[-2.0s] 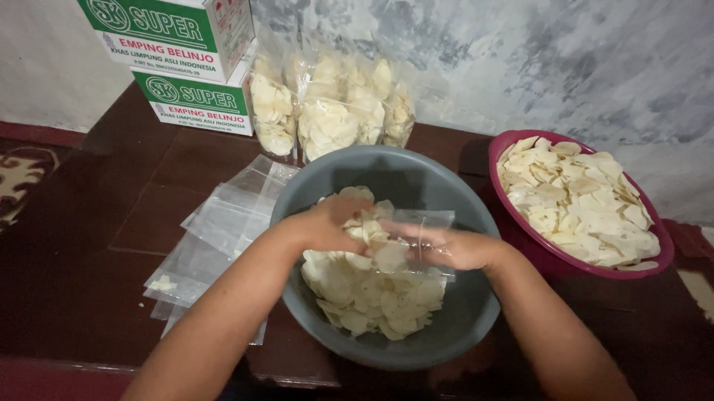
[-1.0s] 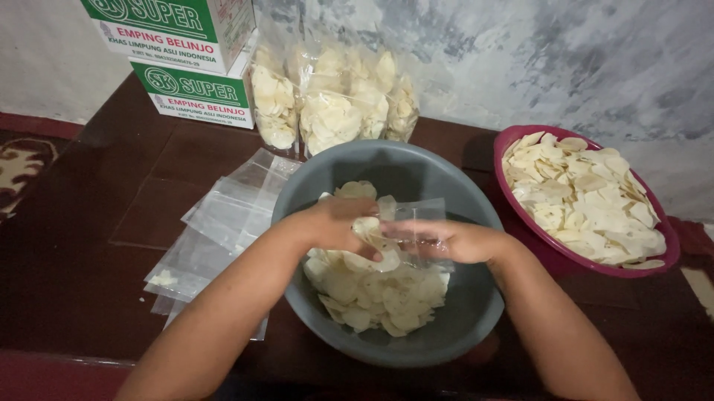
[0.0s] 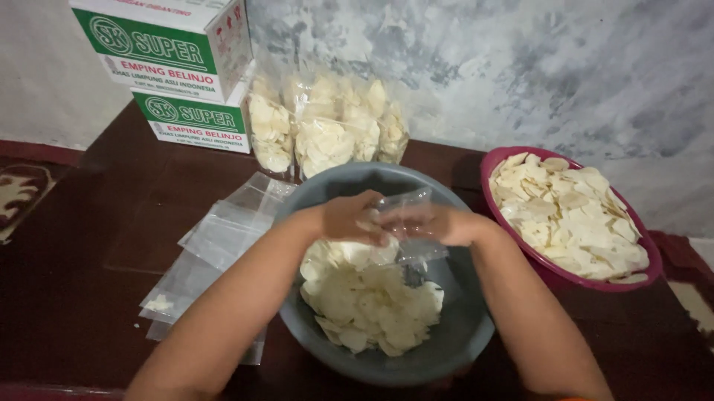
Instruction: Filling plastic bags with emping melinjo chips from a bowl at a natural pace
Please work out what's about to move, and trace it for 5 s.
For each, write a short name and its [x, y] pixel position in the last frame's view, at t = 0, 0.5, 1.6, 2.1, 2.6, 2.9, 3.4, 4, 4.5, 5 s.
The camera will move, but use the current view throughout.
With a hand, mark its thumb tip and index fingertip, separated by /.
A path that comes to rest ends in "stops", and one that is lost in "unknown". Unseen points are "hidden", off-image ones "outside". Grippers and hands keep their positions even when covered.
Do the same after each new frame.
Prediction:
left hand: [367, 249]/[380, 208] [378, 268]/[380, 192] [382, 256]/[379, 208] [385, 250]/[377, 204] [383, 260]/[383, 208] [379, 237]/[370, 195] [350, 209]/[349, 209] [355, 213]/[353, 212] [360, 215]/[359, 218] [356, 210]/[355, 209]
right hand: [404, 232]/[383, 221] [404, 228]/[385, 211] [402, 245]/[378, 218] [410, 234]/[392, 223] [399, 244]/[378, 229] [410, 223]/[396, 210] [414, 234]/[399, 218] [408, 248]/[382, 228] [409, 258]/[376, 239] [416, 253]/[389, 229]

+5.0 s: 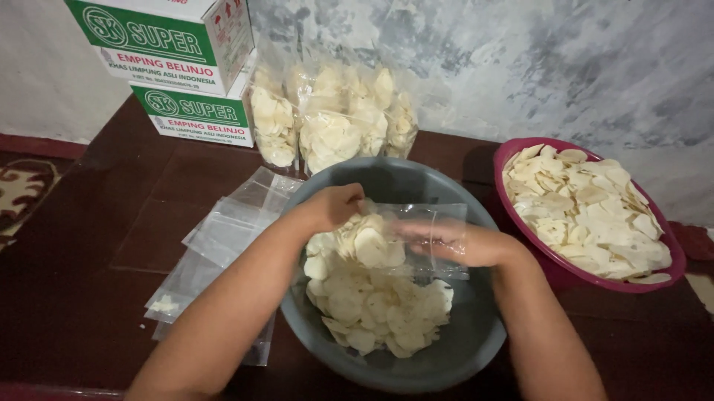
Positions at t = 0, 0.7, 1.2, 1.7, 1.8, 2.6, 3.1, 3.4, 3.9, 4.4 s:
left hand: [362, 206]/[361, 204] [373, 253]/[372, 224] [372, 256]/[374, 232] [370, 256]/[377, 225] [370, 254]/[377, 224] [374, 254]/[377, 224] [378, 257]/[379, 218] [380, 252]/[379, 222] [377, 251]/[375, 218] [377, 250]/[377, 215]
right hand: [425, 252]/[397, 228] [428, 260]/[403, 246] [433, 254]/[407, 236] [426, 261]/[391, 237] [426, 252]/[394, 228] [425, 250]/[396, 230] [416, 261]/[383, 239] [428, 253]/[400, 228] [428, 251]/[400, 234] [428, 245]/[404, 226]

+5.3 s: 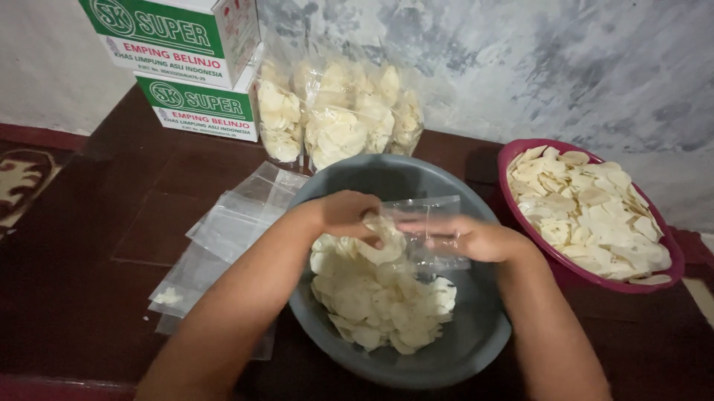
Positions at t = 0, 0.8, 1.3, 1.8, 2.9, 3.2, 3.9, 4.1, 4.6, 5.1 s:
clear plastic bag partly filled with chips: [389, 239] [388, 245] [385, 239] [387, 242] [389, 244] [391, 243] [387, 243] [390, 242] [391, 246] [386, 211]
left hand: [382, 250]/[375, 218] [381, 260]/[379, 235] [378, 249]/[374, 217] [382, 257]/[380, 226] [382, 255]/[385, 226] [390, 233]/[384, 219] [379, 203]/[383, 211] [385, 204]/[383, 212] [385, 253]/[380, 231] [377, 222]/[365, 207]
right hand: [425, 245]/[396, 228] [421, 256]/[390, 224] [424, 255]/[395, 237] [427, 255]/[397, 228] [430, 256]/[402, 229] [428, 249]/[405, 232] [425, 262]/[395, 245] [430, 252]/[402, 236] [425, 254]/[392, 226] [458, 183]/[457, 169]

